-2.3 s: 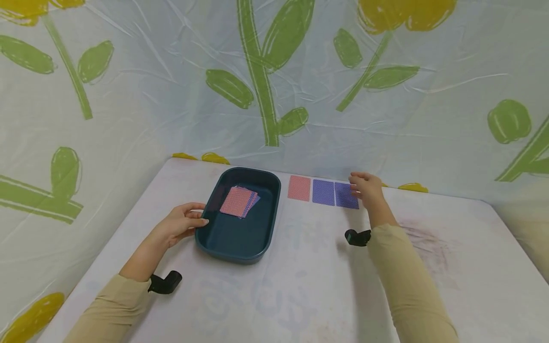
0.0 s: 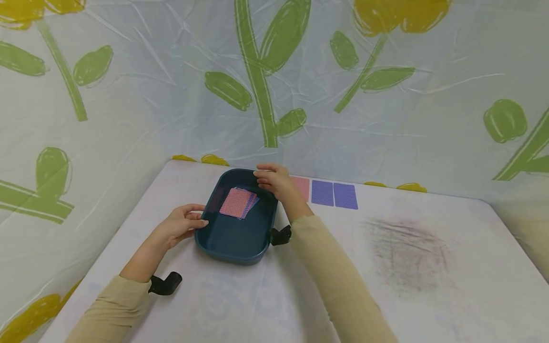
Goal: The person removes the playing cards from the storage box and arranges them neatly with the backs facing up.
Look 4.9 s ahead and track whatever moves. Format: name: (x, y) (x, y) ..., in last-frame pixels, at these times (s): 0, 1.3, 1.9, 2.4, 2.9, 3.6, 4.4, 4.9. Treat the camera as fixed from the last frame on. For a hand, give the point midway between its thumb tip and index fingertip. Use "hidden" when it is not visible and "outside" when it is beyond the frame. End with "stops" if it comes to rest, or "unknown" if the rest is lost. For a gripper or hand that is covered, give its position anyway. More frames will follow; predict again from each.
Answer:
right hand: (264, 170) (251, 198) (251, 202) (250, 205) stops

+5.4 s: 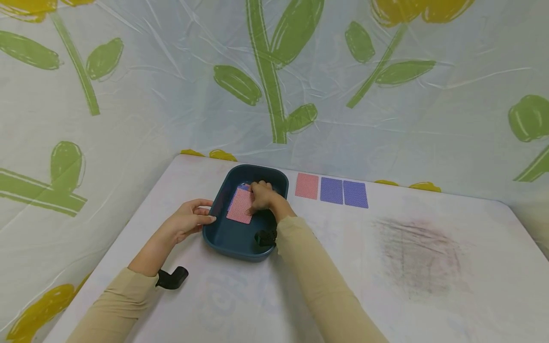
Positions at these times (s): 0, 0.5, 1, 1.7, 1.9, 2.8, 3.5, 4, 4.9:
red-backed playing card: (241, 207) (241, 202) (243, 190) (242, 181) (243, 179) (267, 178) (291, 177) (314, 177) (344, 175)
right hand: (256, 203) (253, 198) (257, 191) (260, 182) (261, 178) (285, 175) (310, 172) (334, 172) (365, 172)

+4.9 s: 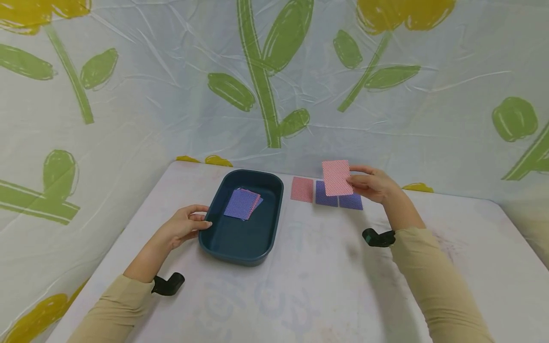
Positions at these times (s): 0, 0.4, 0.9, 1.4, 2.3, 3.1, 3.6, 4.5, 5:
red-backed playing card: (337, 177) (350, 178) (365, 186) (373, 193) (376, 199) stops
right hand: (357, 174) (371, 175) (385, 183) (392, 191) (396, 199) (392, 198) (388, 194) (330, 165) (287, 173)

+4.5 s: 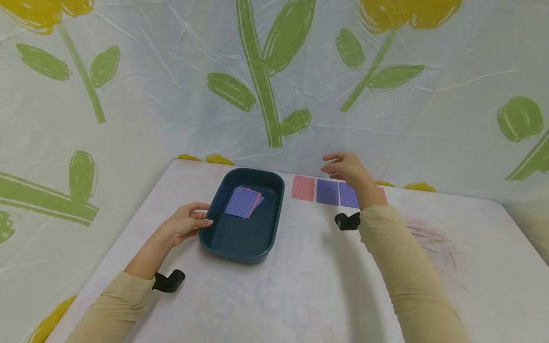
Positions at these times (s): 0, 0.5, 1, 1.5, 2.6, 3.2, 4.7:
blue-backed playing card: (241, 202) (241, 202) (241, 202) (241, 202) (240, 206) (242, 200) (246, 185)
right hand: (331, 165) (288, 173) (267, 178) (257, 187) (253, 201) (253, 196) (266, 176)

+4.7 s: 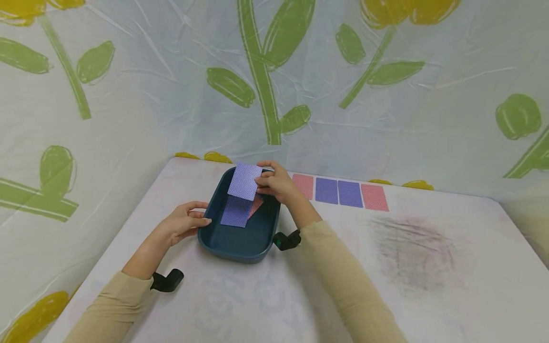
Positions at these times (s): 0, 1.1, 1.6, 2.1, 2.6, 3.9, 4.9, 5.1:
blue-backed playing card: (245, 181) (294, 197) (302, 210) stops
right hand: (265, 172) (313, 186) (321, 201) (317, 207) (317, 207) (308, 196) (269, 186) (264, 187)

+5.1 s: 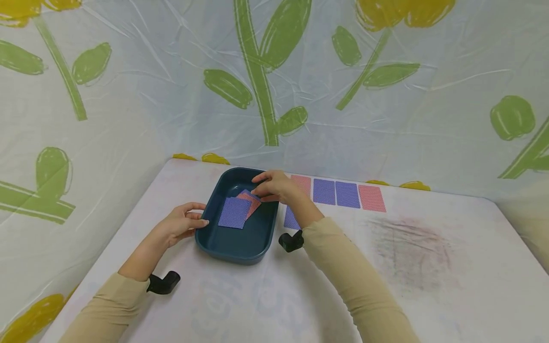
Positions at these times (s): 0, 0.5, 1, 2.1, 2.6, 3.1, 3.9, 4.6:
blue-backed playing card: (234, 212) (234, 212) (234, 212) (236, 207) (235, 203) (236, 200) (239, 197) (249, 196)
right hand: (261, 188) (249, 190) (242, 195) (250, 202) (251, 195) (251, 192) (254, 186) (266, 185)

